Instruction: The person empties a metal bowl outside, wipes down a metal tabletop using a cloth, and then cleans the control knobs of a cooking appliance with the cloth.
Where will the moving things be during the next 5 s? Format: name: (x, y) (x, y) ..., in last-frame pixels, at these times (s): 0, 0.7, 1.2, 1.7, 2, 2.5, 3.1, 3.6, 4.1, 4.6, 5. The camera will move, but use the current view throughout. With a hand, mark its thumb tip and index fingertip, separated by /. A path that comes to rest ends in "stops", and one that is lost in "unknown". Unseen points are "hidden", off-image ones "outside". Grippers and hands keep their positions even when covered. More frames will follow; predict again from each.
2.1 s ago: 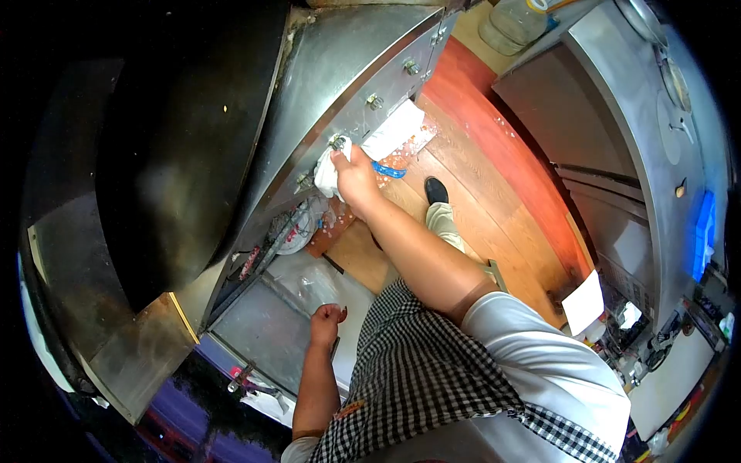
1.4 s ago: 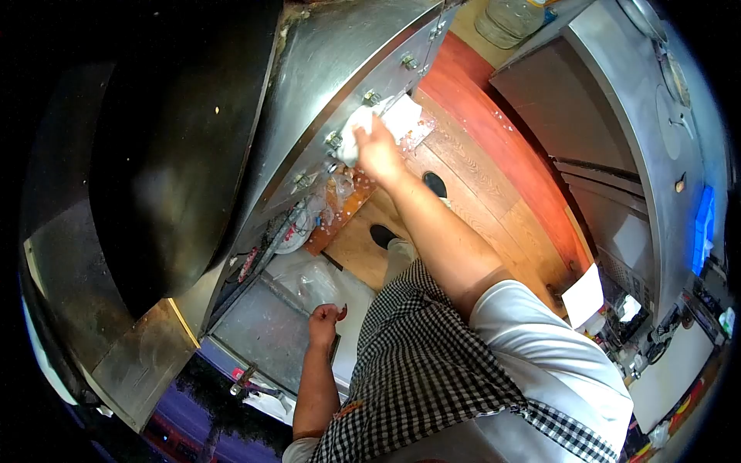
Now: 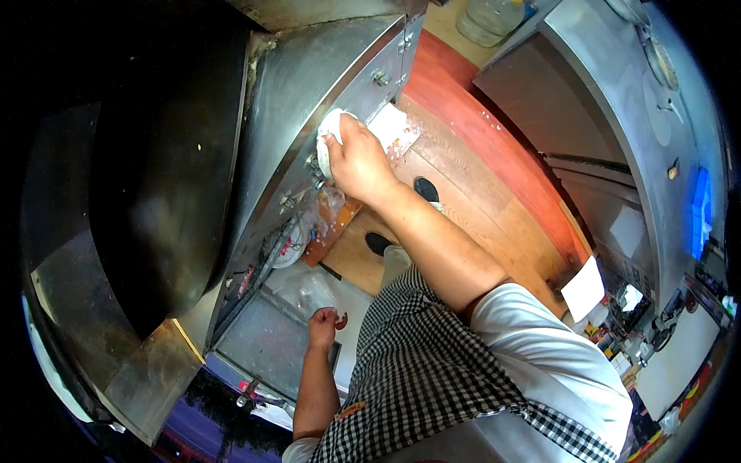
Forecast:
white cloth: (329, 139) (367, 121) (364, 128) (339, 163) (340, 160) (359, 143) (361, 133) (378, 111) (397, 90) (408, 62) (408, 64)
left hand: (333, 310)/(336, 312) (333, 310)/(335, 312) (339, 294)/(341, 295) (339, 294)/(341, 296) (341, 299)/(344, 301) (341, 300)/(344, 302) (342, 300)/(345, 301) (342, 294)/(345, 295) (348, 283)/(350, 285) (356, 277)/(358, 279) (353, 258)/(354, 261)
right hand: (331, 133)/(338, 127) (361, 108)/(361, 107) (363, 118)/(365, 120) (339, 148)/(343, 151) (343, 148)/(345, 148) (358, 130)/(364, 130) (361, 128)/(366, 128) (375, 105)/(380, 104) (396, 87)/(401, 88) (394, 77)/(401, 78) (399, 74)/(403, 73)

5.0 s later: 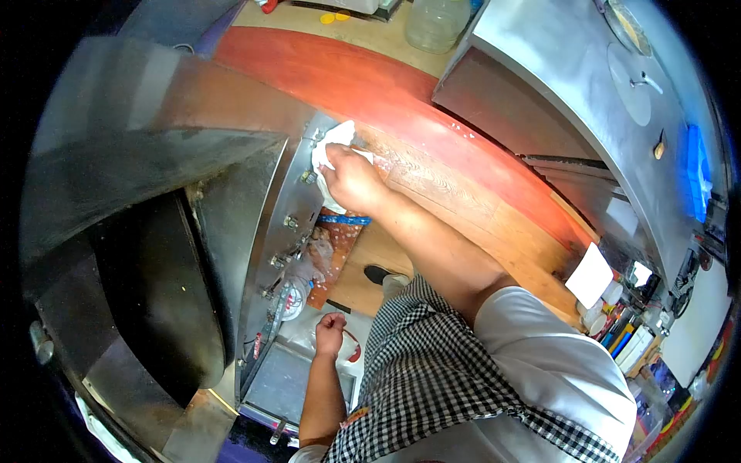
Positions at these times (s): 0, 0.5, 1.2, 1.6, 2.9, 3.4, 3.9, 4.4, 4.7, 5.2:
white cloth: (330, 153) (326, 135) (307, 163) (332, 190) (306, 247) (300, 255) (300, 249) (299, 237) (316, 223) (308, 229)
left hand: (341, 315)/(343, 316) (344, 325)/(346, 327) (341, 323)/(343, 323) (333, 333)/(337, 334) (339, 362)/(342, 362) (340, 365)/(343, 365) (337, 359)/(339, 360) (341, 359)/(343, 359) (344, 358)/(346, 358) (344, 353)/(345, 353)
right hand: (323, 169)/(329, 163) (318, 151)/(323, 142) (304, 169)/(314, 165) (324, 209)/(325, 198) (301, 255)/(308, 244) (297, 255)/(305, 253) (298, 253)/(305, 251) (300, 243)/(305, 239) (316, 215)/(321, 211) (304, 234)/(312, 232)

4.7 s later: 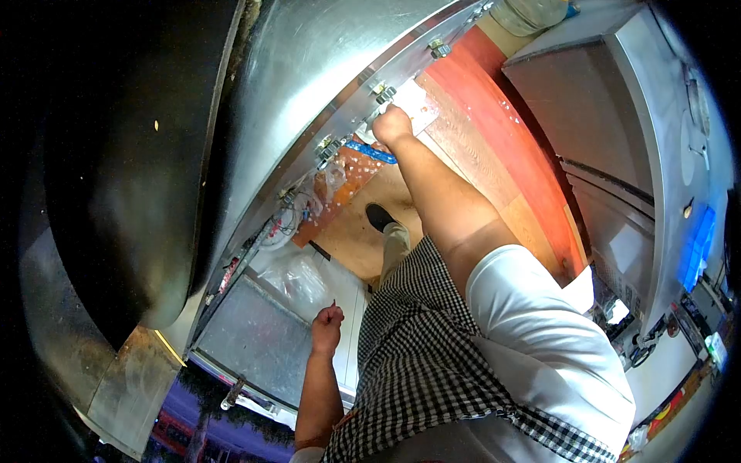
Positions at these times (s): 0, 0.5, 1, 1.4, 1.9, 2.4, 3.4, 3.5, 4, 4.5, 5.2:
white cloth: (370, 127) (364, 129) (353, 137) (348, 143) (367, 147) (410, 153) (372, 153) (360, 158) (326, 173) (329, 170) (352, 152)
small metal lever handle: (330, 156) (330, 156) (330, 156) (330, 156) (330, 156) (328, 161) (338, 222) (335, 244) (343, 271) (342, 280) (336, 284)
left hand: (339, 311)/(341, 312) (341, 305)/(342, 305) (341, 306)/(343, 306) (342, 304)/(343, 304) (343, 233)/(342, 228) (340, 152)/(337, 156) (341, 224)/(334, 226) (338, 246)/(332, 247) (345, 274)/(338, 271) (340, 284)/(334, 285) (339, 284)/(334, 282)
right hand: (376, 117)/(382, 117) (357, 132)/(367, 134) (351, 150)/(351, 146) (345, 153)/(349, 149) (365, 154)/(371, 151) (412, 156)/(415, 156) (372, 158)/(373, 153) (352, 163)/(355, 156) (328, 162)/(331, 156) (339, 161)/(339, 154) (351, 141)/(355, 141)

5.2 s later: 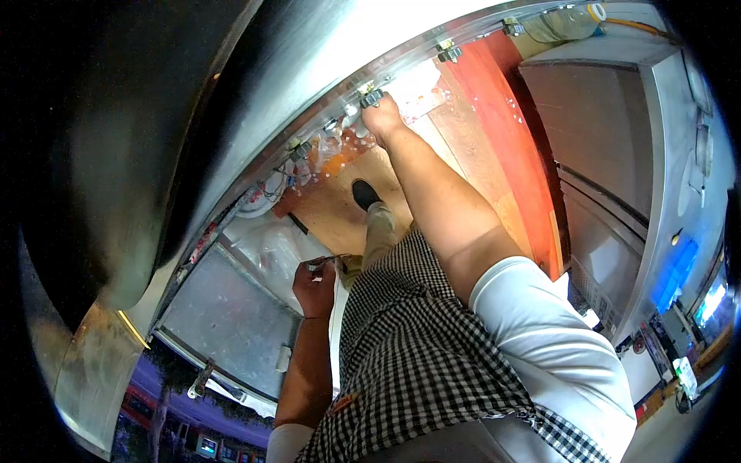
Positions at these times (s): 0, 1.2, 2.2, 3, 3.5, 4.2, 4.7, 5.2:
white cloth: (360, 119) (352, 124) (378, 108) (340, 130) (336, 134) (356, 121) (353, 116) (405, 138)
small metal lever handle: (324, 263) (326, 261) (333, 252) (335, 250) (328, 260) (328, 272) (328, 270) (321, 254)
left hand: (330, 263)/(323, 260) (330, 265)/(324, 263) (336, 256)/(329, 255) (340, 254)/(332, 256) (336, 262)/(329, 261) (336, 274)/(330, 273) (336, 274)/(329, 275) (322, 254)/(318, 259)
right hand: (361, 107)/(365, 108) (363, 105)/(374, 109) (384, 83)/(395, 90) (338, 121)/(348, 125) (332, 127)/(337, 129) (359, 106)/(366, 112) (352, 111)/(359, 115) (402, 142)/(409, 138)

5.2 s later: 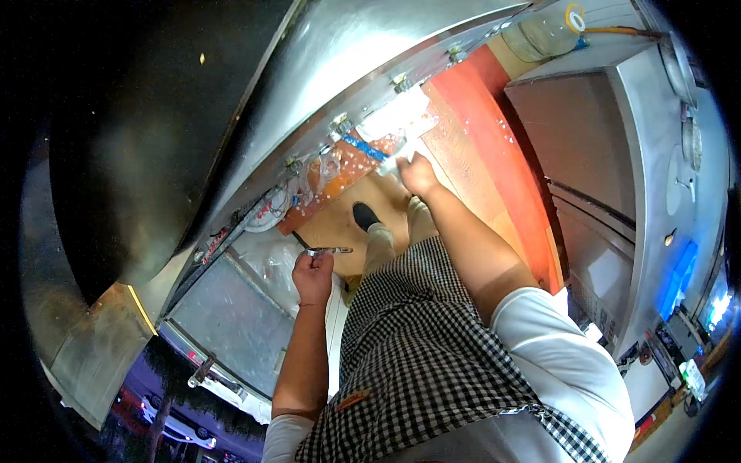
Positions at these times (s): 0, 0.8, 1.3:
white cloth: (402, 154) (434, 197) (444, 201)
small metal lever handle: (328, 251) (297, 192) (292, 185)
left hand: (329, 253)/(324, 259) (299, 188)/(297, 194) (302, 183)/(300, 190)
right hand: (399, 157)/(405, 155) (434, 200)/(439, 198) (441, 203)/(447, 201)

